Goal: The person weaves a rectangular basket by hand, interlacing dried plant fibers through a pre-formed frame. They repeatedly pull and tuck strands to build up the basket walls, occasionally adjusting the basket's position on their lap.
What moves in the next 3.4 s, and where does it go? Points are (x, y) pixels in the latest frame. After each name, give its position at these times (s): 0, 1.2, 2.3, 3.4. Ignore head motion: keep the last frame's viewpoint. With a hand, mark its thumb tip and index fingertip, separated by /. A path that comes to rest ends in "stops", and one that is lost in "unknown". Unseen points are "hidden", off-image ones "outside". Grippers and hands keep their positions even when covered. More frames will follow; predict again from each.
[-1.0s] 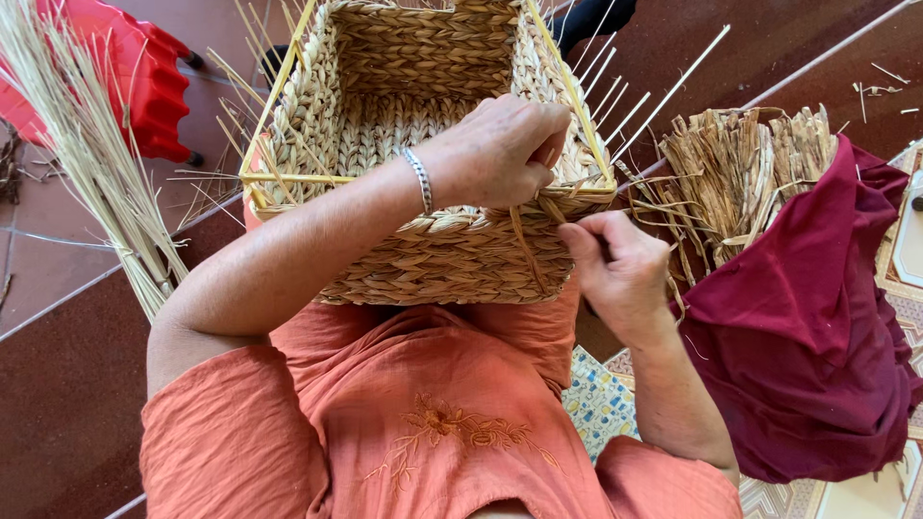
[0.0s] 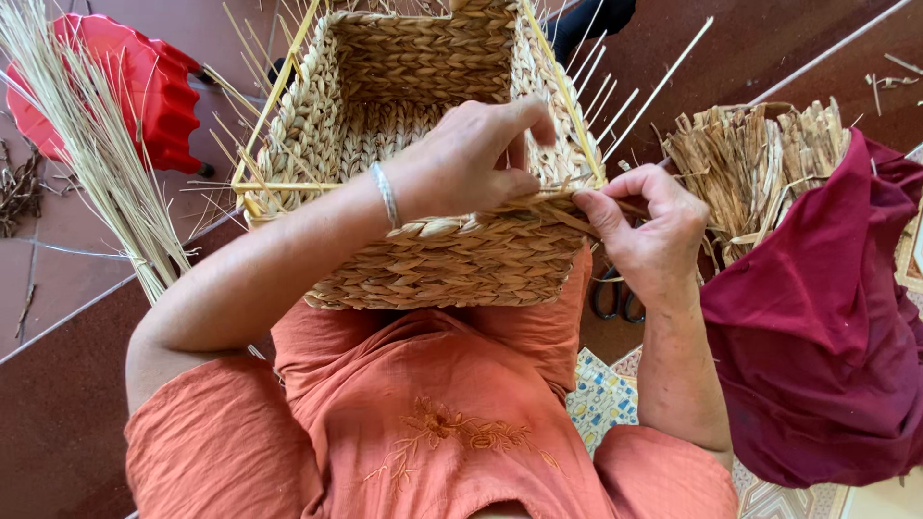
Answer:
dried brown fiber weaving strand: (570, 215) (565, 236) (615, 250) (565, 232)
left hand: (532, 174)/(543, 141) (534, 212)/(537, 203) (557, 203)/(550, 201) (570, 179)/(578, 196)
right hand: (579, 191)/(603, 192) (583, 215)/(600, 224) (636, 241)/(645, 233) (557, 231)/(568, 219)

